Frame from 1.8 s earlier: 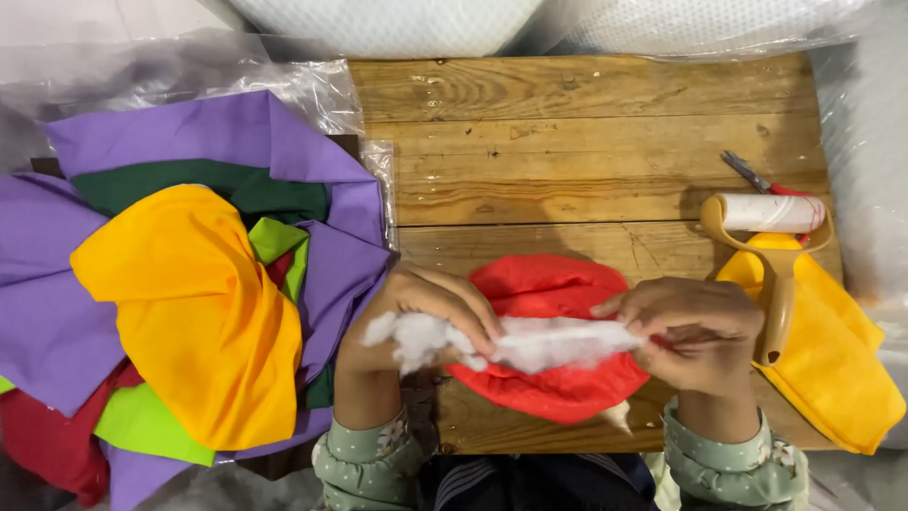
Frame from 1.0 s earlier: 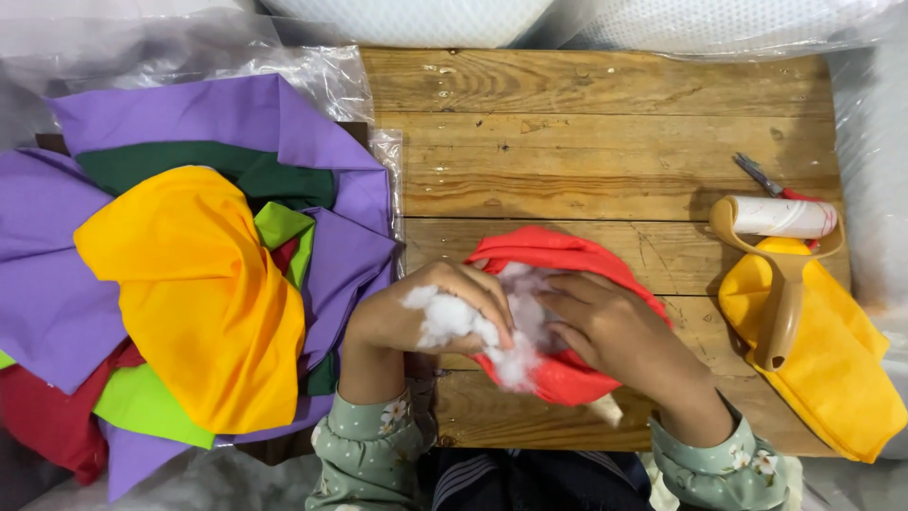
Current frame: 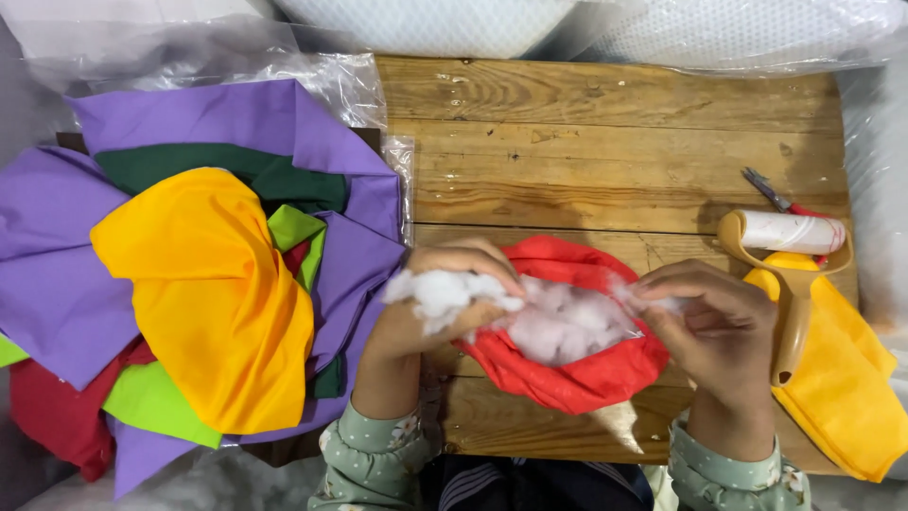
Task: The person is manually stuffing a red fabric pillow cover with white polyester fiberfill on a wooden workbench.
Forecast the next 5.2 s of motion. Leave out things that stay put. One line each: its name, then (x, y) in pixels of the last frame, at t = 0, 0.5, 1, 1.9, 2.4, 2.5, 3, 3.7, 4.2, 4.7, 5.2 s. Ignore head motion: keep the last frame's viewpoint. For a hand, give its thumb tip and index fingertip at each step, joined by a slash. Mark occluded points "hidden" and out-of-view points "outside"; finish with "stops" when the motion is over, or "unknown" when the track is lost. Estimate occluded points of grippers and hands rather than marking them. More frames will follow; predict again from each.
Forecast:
red fabric pillow cover: (565, 324) (565, 324) (565, 324) (563, 326) (567, 327) (567, 327) (567, 327) (561, 325) (557, 325) (551, 333) (573, 353)
clump of white fiberfill: (454, 294) (511, 298) (554, 291) (517, 267) (543, 286) (565, 302) (485, 311) (495, 304) hidden hidden hidden
left hand: (506, 313)/(518, 296) (559, 330)/(551, 273) (567, 285)/(579, 261) (535, 287)/(534, 240) (556, 313)/(550, 293) (564, 322)/(554, 311) (491, 301)/(482, 288) (482, 293)/(479, 273) (483, 292)/(495, 278) (516, 310)/(524, 311) (542, 339)/(552, 331)
right hand: (641, 302)/(641, 292) (608, 317)/(626, 285) (585, 304)/(579, 304) (588, 371)/(603, 321) (630, 348)/(641, 309) (585, 356)/(604, 276) (724, 259)/(759, 252) (520, 330)/(509, 326) (534, 358)/(507, 343) (578, 390)/(570, 361) (567, 382)/(573, 363)

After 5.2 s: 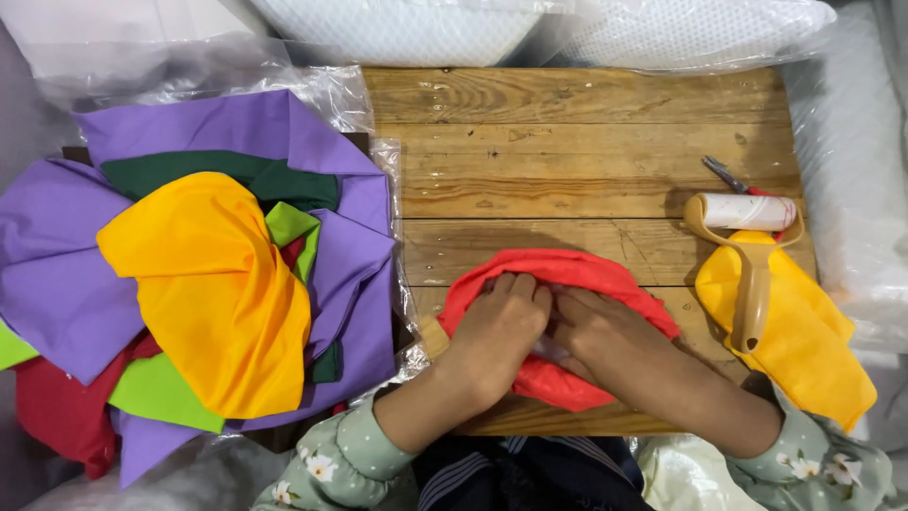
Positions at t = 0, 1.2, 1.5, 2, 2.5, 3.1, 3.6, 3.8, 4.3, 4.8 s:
red fabric pillow cover: (553, 326) (551, 327) (532, 327) (522, 328) (446, 450) stops
clump of white fiberfill: hidden hidden hidden hidden hidden hidden outside outside outside (561, 288)
left hand: (524, 316)/(534, 308) (508, 323)/(510, 327) (488, 332)/(496, 336) (497, 372)/(496, 342) outside outside outside outside outside (601, 321)/(603, 237)
right hand: (550, 357)/(555, 340) (551, 361)/(577, 356) (552, 405)/(558, 378) (545, 372)/(540, 298) outside outside outside outside outside/(362, 477) (571, 291)/(568, 270)

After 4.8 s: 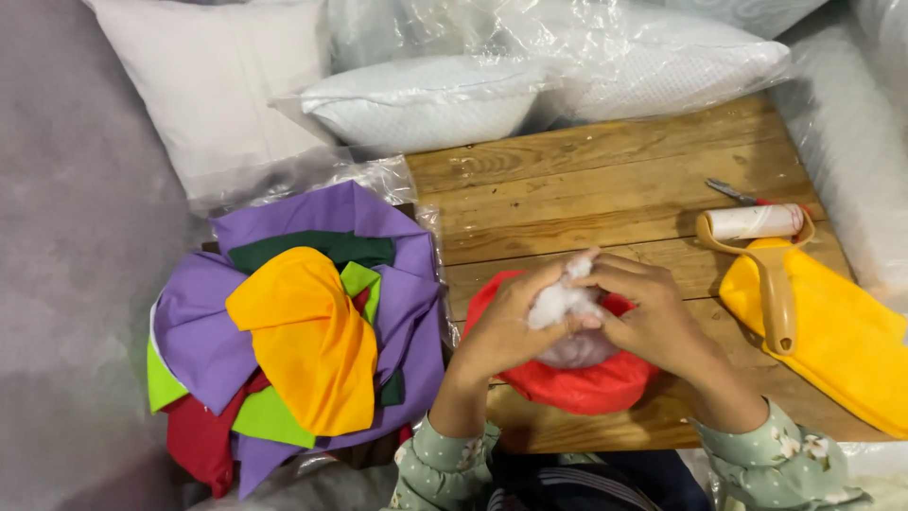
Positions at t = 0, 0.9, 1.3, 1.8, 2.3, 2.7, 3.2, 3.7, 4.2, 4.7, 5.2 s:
red fabric pillow cover: (567, 348) (571, 328) (556, 258) (553, 246) (546, 224) (546, 224) (546, 224) (564, 239) (572, 240) (553, 225) (553, 225)
clump of white fiberfill: (565, 299) (543, 325) (535, 248) (536, 246) (528, 234) (508, 232) (505, 240) (500, 243) (503, 235) (534, 229) (541, 223)
left hand: (600, 321)/(593, 255) (541, 323)/(531, 335) (507, 249)/(513, 237) (523, 251)/(543, 214) (537, 236)/(537, 220) (522, 235)/(518, 224) (499, 247)/(514, 231) (498, 253)/(495, 249) (502, 243)/(520, 221) (559, 239)/(543, 184) (519, 221)/(537, 214)
right hand: (575, 302)/(568, 284) (560, 322)/(559, 320) (579, 289)/(559, 261) (572, 260)/(565, 255) (560, 230)/(553, 227) (599, 203)/(590, 205) (554, 231)/(543, 225) (527, 278)/(532, 277) (546, 274)/(543, 278) (550, 251)/(546, 203) (576, 216)/(573, 215)

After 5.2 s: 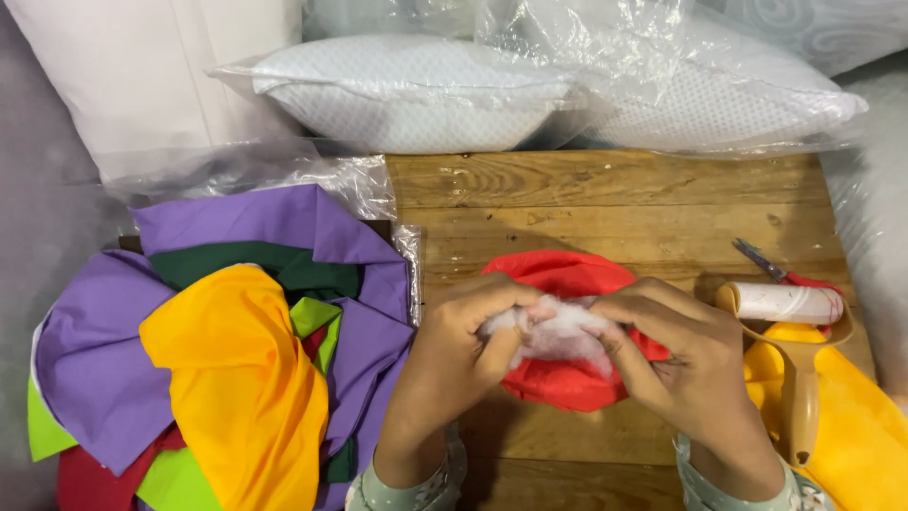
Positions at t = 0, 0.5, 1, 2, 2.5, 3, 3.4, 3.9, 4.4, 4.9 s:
red fabric pillow cover: (567, 329) (560, 326) (570, 324) (549, 327) (562, 321) (565, 325) (568, 325) (563, 328) (563, 328) (551, 325)
clump of white fiberfill: (550, 324) (476, 301) (527, 320) (431, 304) (484, 314) (488, 308) (493, 301) (567, 321) (497, 297) (571, 321)
left hand: (523, 319)/(549, 315) (463, 318)/(501, 291) (514, 334)/(566, 274) (457, 291)/(442, 212) (469, 312)/(496, 321) (470, 313)/(502, 320) (487, 304)/(529, 228) (582, 347)/(593, 268) (485, 293)/(495, 284) (586, 332)/(580, 339)
right hand: (597, 320)/(592, 315) (582, 330)/(588, 314) (563, 338)/(554, 350) (592, 337)/(576, 327) (514, 336)/(513, 335) (544, 342)/(543, 341) (545, 337)/(537, 317) (609, 319)/(609, 319) (678, 285)/(699, 288) (602, 330)/(580, 317)

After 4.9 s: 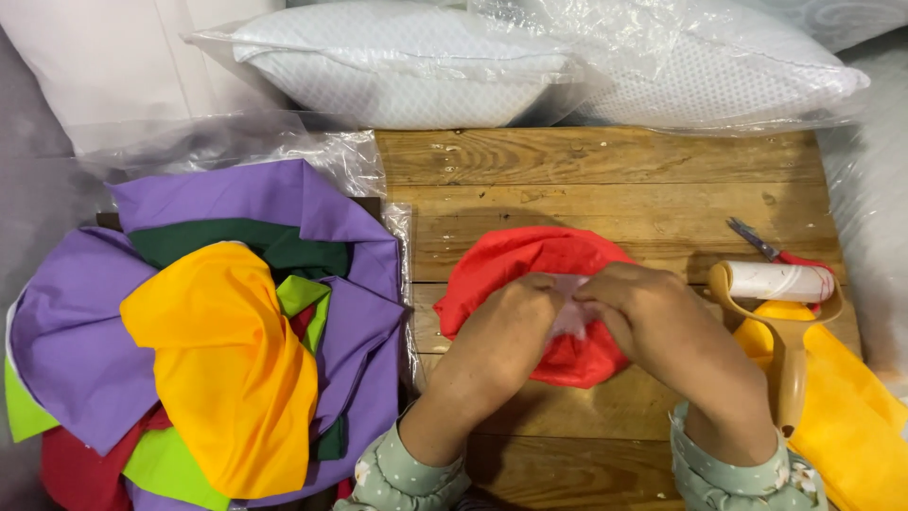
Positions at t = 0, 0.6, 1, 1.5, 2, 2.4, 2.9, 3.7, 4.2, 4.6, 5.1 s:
red fabric pillow cover: (548, 305) (540, 309) (546, 307) (543, 304) (537, 316) (470, 345) stops
clump of white fiberfill: hidden hidden hidden hidden hidden hidden hidden outside outside (540, 403) (427, 293)
left hand: (583, 311)/(576, 319) (508, 339)/(520, 314) (504, 314)/(521, 304) (475, 273)/(478, 253) (473, 307)/(485, 288) outside outside outside unknown
right hand: (598, 310)/(577, 297) (595, 334)/(583, 310) (553, 332)/(539, 327) (567, 352)/(544, 333) (561, 344)/(554, 311) (473, 464)/(457, 438) outside outside outside (561, 414)/(583, 375) (597, 325)/(600, 334)

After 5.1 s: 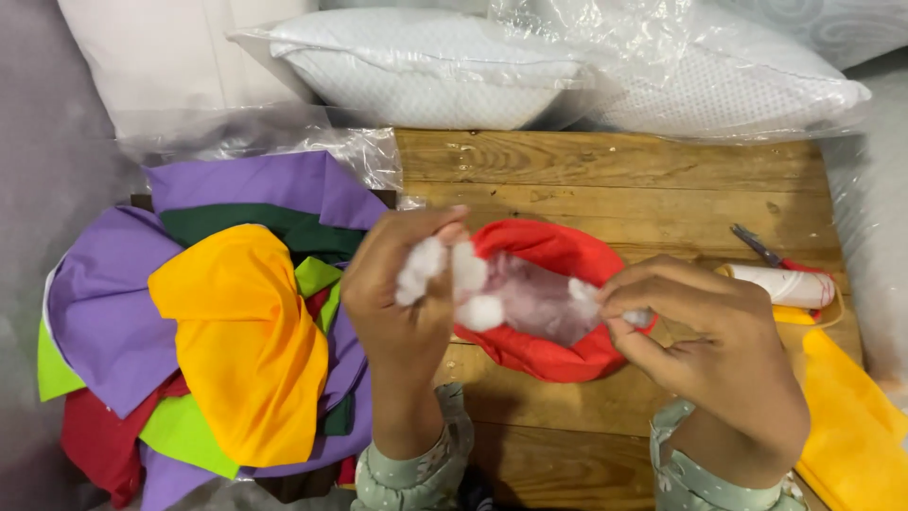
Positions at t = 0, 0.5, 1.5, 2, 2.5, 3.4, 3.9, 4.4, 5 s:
red fabric pillow cover: (546, 299) (558, 306) (542, 306) (560, 310) (560, 312) (548, 316) (548, 316) (547, 318) (582, 331)
clump of white fiberfill: (447, 277) (449, 277) (437, 250) (451, 257) (466, 258) (534, 305) (437, 275) (463, 278) (544, 288)
left hand: (453, 232)/(461, 219) (478, 252)/(475, 224) (477, 230)/(445, 235) (494, 246)/(464, 231) (457, 245)/(458, 212) (499, 283)/(522, 275) (417, 254)/(429, 242) (455, 279)/(479, 248) (537, 293)/(559, 268)
right hand: (607, 317)/(609, 325) (493, 316)/(507, 306) (578, 304)/(582, 314) (527, 321)/(521, 318) (511, 333)/(523, 325) (655, 308)/(642, 311) (630, 309)/(618, 300) (571, 344)/(577, 346) (571, 366)/(576, 371)

